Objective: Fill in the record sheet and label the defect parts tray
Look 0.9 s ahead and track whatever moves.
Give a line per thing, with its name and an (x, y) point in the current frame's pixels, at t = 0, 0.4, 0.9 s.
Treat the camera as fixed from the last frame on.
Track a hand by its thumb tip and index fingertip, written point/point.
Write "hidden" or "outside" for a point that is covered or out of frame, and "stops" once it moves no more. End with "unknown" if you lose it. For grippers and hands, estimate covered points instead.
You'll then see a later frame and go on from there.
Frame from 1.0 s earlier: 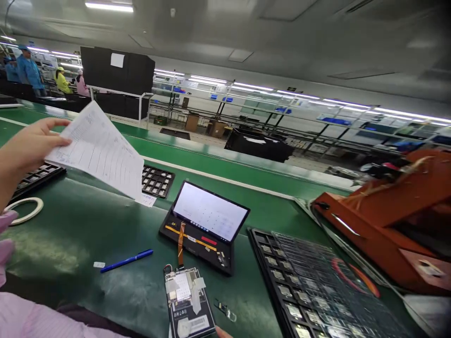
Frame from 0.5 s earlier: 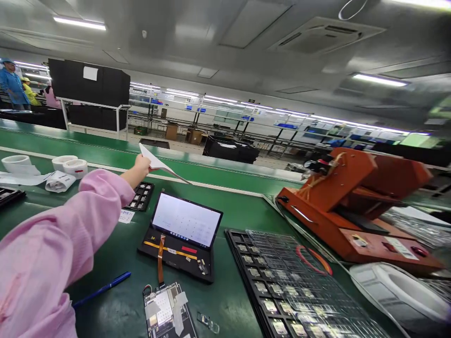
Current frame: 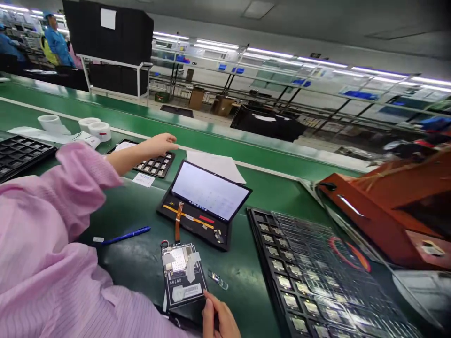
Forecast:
blue pen: (125, 236) (134, 240) (203, 215)
left hand: (177, 149)/(176, 147) (126, 240)/(128, 237) (203, 221)/(206, 212)

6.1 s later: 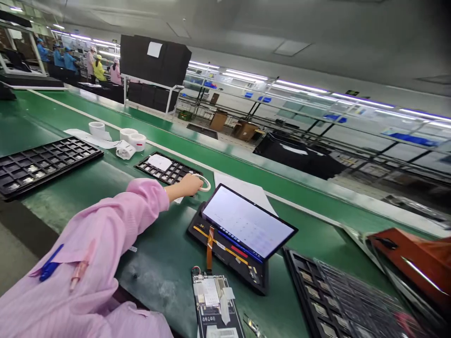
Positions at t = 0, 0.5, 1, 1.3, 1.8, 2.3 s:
thin white tape ring: (201, 183) (206, 191) stops
blue anti-static strap with cord: hidden hidden hidden outside outside (282, 271)
left hand: (206, 191)/(202, 188) (286, 306)/(281, 259) outside outside outside outside

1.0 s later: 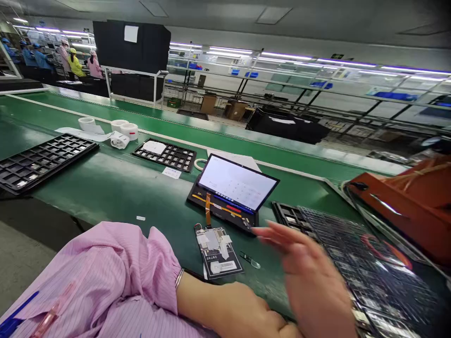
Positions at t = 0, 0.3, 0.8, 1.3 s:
blue anti-static strap with cord: hidden outside (271, 301) (272, 216)
left hand: outside (244, 332)/(237, 323) (278, 309)/(265, 308) (211, 299)/(214, 287)
right hand: (293, 243)/(268, 220) (243, 299)/(229, 266) outside (279, 230)/(279, 233)

